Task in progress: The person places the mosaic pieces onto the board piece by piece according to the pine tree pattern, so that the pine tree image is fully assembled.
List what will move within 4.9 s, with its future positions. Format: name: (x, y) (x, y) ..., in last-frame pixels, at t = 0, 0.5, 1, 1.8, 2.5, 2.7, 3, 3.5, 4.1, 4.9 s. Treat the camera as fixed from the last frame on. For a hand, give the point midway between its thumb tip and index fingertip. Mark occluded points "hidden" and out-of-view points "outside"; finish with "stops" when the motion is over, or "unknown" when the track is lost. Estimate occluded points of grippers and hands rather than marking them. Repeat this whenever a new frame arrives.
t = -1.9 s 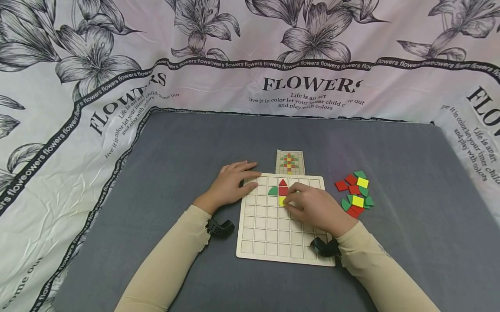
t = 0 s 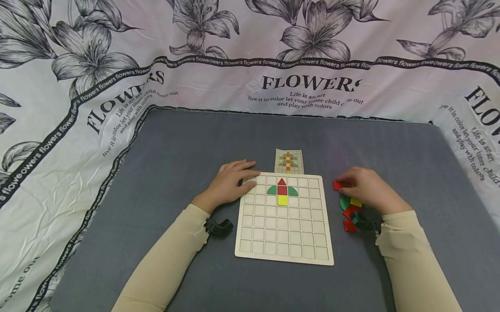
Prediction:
red square tile: (337, 185) (331, 186) (328, 185) (298, 193) (275, 198) (272, 199) stops
right hand: (340, 187) (334, 187) (330, 187) (301, 197) (279, 200) (276, 200) (276, 201) (276, 202) (287, 197) (322, 180)

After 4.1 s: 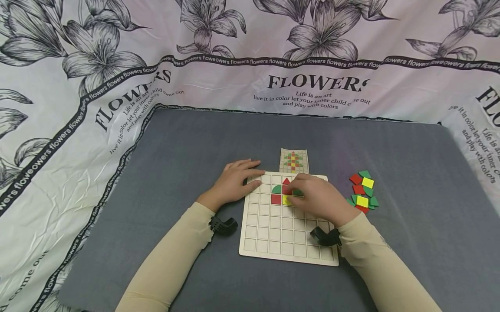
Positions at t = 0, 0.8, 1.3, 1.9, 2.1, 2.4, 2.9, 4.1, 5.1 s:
red square tile: (355, 179) (355, 179) (355, 179) (355, 179) (355, 180) (354, 180) (338, 181) (306, 195) (298, 200)
right hand: (292, 197) (328, 181) (349, 176) (354, 180) (353, 180) (351, 180) (339, 182) (304, 199) (298, 205)

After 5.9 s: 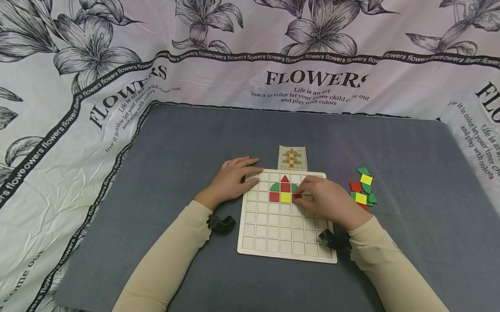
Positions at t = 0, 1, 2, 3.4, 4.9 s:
green quarter-circle tile: (352, 195) (352, 195) (348, 199) (342, 200) (307, 199)
right hand: (299, 200) (338, 180) (345, 202) (345, 199) (311, 199)

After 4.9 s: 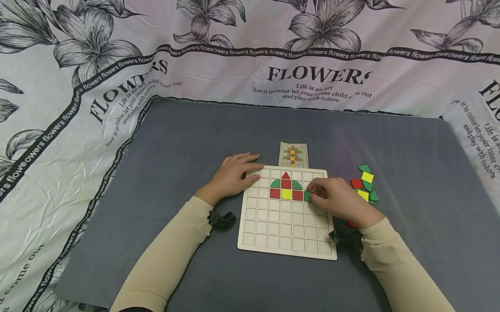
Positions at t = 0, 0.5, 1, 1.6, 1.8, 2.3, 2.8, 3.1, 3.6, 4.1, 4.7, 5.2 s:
green quarter-circle tile: (367, 186) (367, 186) (367, 186) (367, 186) (367, 186) (367, 186) (367, 186) (367, 186) (367, 183) (367, 179) (329, 185) (304, 183)
right hand: (311, 195) (310, 196) (310, 196) (314, 193) (323, 189) (353, 179) (363, 182) (364, 183) (365, 184) (363, 183) (332, 184) (308, 182)

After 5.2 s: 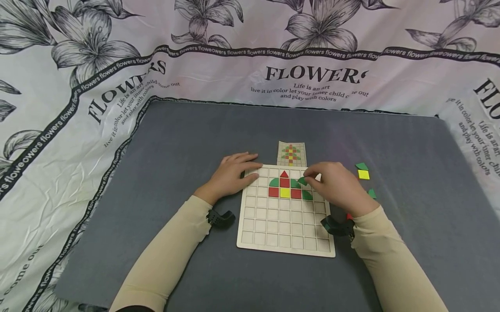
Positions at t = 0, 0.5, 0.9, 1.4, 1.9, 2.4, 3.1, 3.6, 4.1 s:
green quarter-circle tile: (302, 181) (280, 184) (268, 186) (263, 191) stops
right hand: (307, 181) (284, 184) (273, 184) (266, 188) (264, 191) (266, 192) (277, 191) (296, 187) (320, 185)

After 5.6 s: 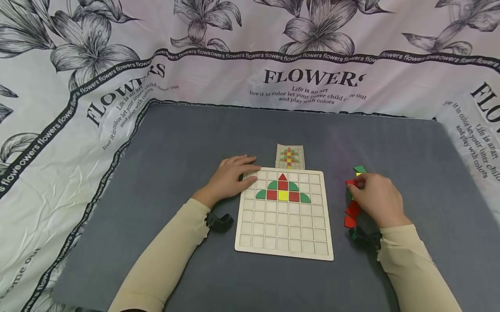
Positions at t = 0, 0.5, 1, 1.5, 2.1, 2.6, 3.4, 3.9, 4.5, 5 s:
red square tile: (351, 183) (347, 183) (334, 183) (312, 191) (286, 204) (282, 207) stops
right hand: (352, 183) (348, 182) (336, 184) (316, 191) (289, 203) (286, 206) (288, 206) (307, 197) (336, 189) (363, 190)

